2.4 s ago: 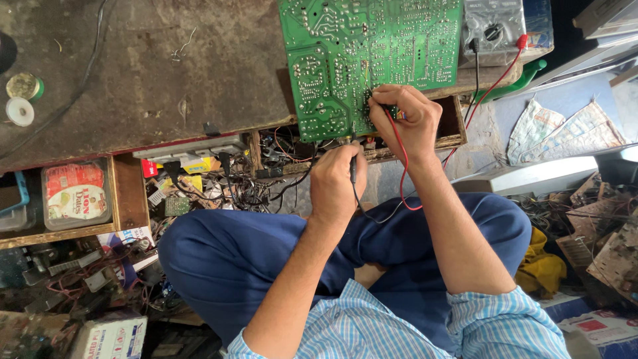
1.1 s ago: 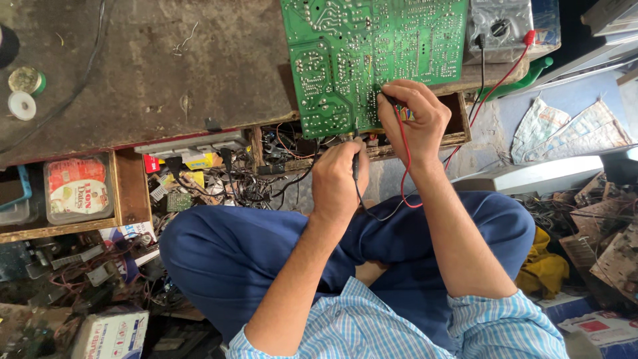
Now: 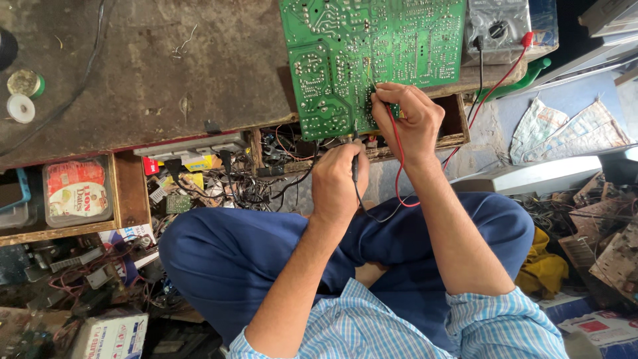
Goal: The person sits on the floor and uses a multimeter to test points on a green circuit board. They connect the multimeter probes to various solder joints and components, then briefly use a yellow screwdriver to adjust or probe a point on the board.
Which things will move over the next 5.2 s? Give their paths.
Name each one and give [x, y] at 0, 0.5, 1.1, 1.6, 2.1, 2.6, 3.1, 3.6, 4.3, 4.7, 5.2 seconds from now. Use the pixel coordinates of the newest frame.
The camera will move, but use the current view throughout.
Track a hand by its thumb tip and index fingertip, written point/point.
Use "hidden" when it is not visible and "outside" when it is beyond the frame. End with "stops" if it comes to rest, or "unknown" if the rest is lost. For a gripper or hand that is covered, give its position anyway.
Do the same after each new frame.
multimeter probe with red lead: [382, 98] [383, 96] [382, 94] [384, 99] [378, 95] [378, 95] [379, 94] [382, 93] [403, 82] [393, 83] [392, 116]
right hand: [375, 96]/[381, 93] [377, 95]/[381, 92] [374, 91]/[381, 88] [377, 95]/[383, 94] [371, 94]/[376, 90] [370, 94]/[375, 90] [371, 93]/[375, 90] [374, 92]/[377, 89] [395, 80]/[400, 79] [386, 81]/[390, 80] [385, 112]/[393, 108]

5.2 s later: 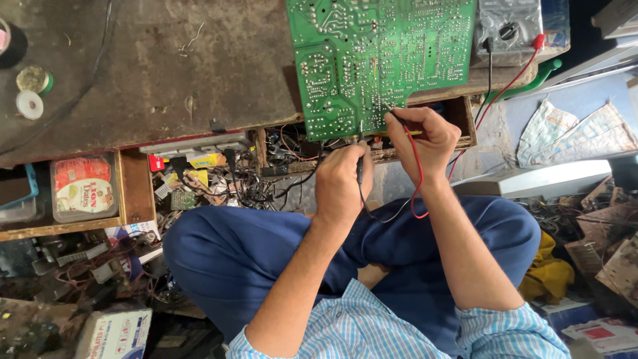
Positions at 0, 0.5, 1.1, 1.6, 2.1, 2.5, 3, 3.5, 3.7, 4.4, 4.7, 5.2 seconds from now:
multimeter probe with red lead: [397, 118] [392, 105] [389, 104] [392, 100] [393, 101] [393, 101] [393, 101] [394, 103] [393, 103] [395, 100] [393, 102] [391, 103]
right hand: [390, 114]/[397, 110] [385, 99]/[394, 96] [384, 100]/[389, 94] [388, 97]/[393, 93] [386, 97]/[391, 93] [386, 98]/[391, 92] [386, 99]/[391, 93] [388, 98]/[395, 97] [388, 99]/[394, 97] [388, 96]/[395, 92] [388, 98]/[394, 95] [386, 99]/[391, 97]

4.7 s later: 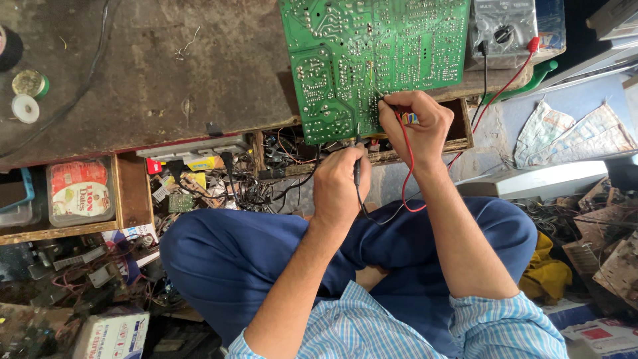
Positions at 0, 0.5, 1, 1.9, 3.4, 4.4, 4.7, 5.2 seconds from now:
multimeter probe with red lead: [390, 105] [388, 106] [391, 103] [389, 102] [389, 96] [410, 91] [405, 85] [396, 71]
multimeter probe with black lead: [357, 167] [356, 166] [357, 166] [357, 165] [357, 153] [357, 159] stops
right hand: [384, 101]/[391, 98] [383, 102]/[387, 99] [385, 98]/[392, 95] [383, 98]/[388, 94] [382, 93]/[384, 86] [402, 82]/[404, 75] [385, 80]/[396, 70] [372, 71]/[383, 63]

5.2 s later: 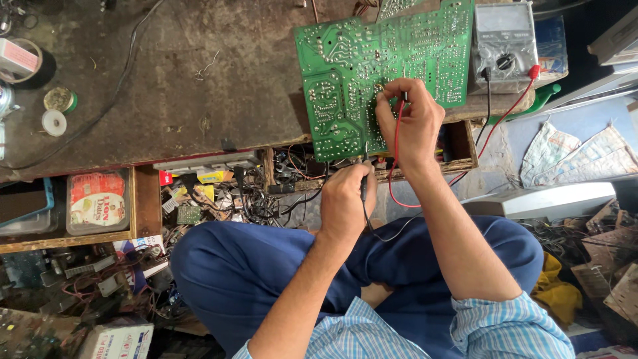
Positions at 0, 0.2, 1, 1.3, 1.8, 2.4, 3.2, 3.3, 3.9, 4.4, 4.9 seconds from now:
multimeter probe with red lead: [404, 96] [405, 96] [413, 109] [404, 85] [399, 67] [396, 67] [394, 68] [394, 68] [390, 110] stops
right hand: [381, 95]/[391, 89] [384, 95]/[393, 89] [404, 105]/[407, 89] [397, 87]/[402, 79] [395, 74]/[397, 65] [391, 74]/[392, 65] [387, 75]/[389, 67] [390, 74]/[391, 66] [384, 109]/[392, 106] stops

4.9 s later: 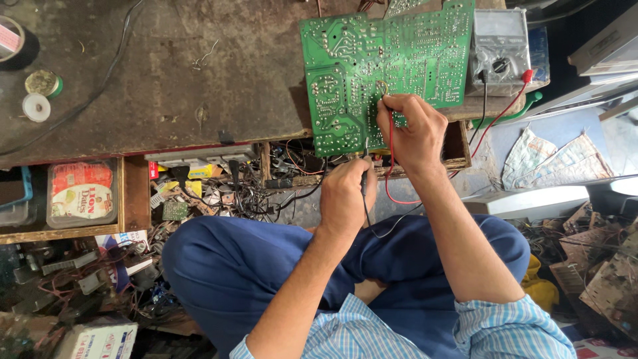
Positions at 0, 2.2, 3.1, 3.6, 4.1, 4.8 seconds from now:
black power plug with cord: [234, 167] [232, 169] [240, 186] hidden hidden hidden
left hand: [373, 165]/[369, 167] [240, 178]/[227, 186] [249, 195]/[229, 192] [190, 227]/[184, 268] [171, 231]/[182, 256] [180, 216]/[179, 247]
right hand: [382, 104]/[390, 101] [535, 212]/[537, 207] [495, 211]/[511, 196] [544, 133]/[528, 156] [479, 140]/[470, 168] [367, 142]/[396, 114]

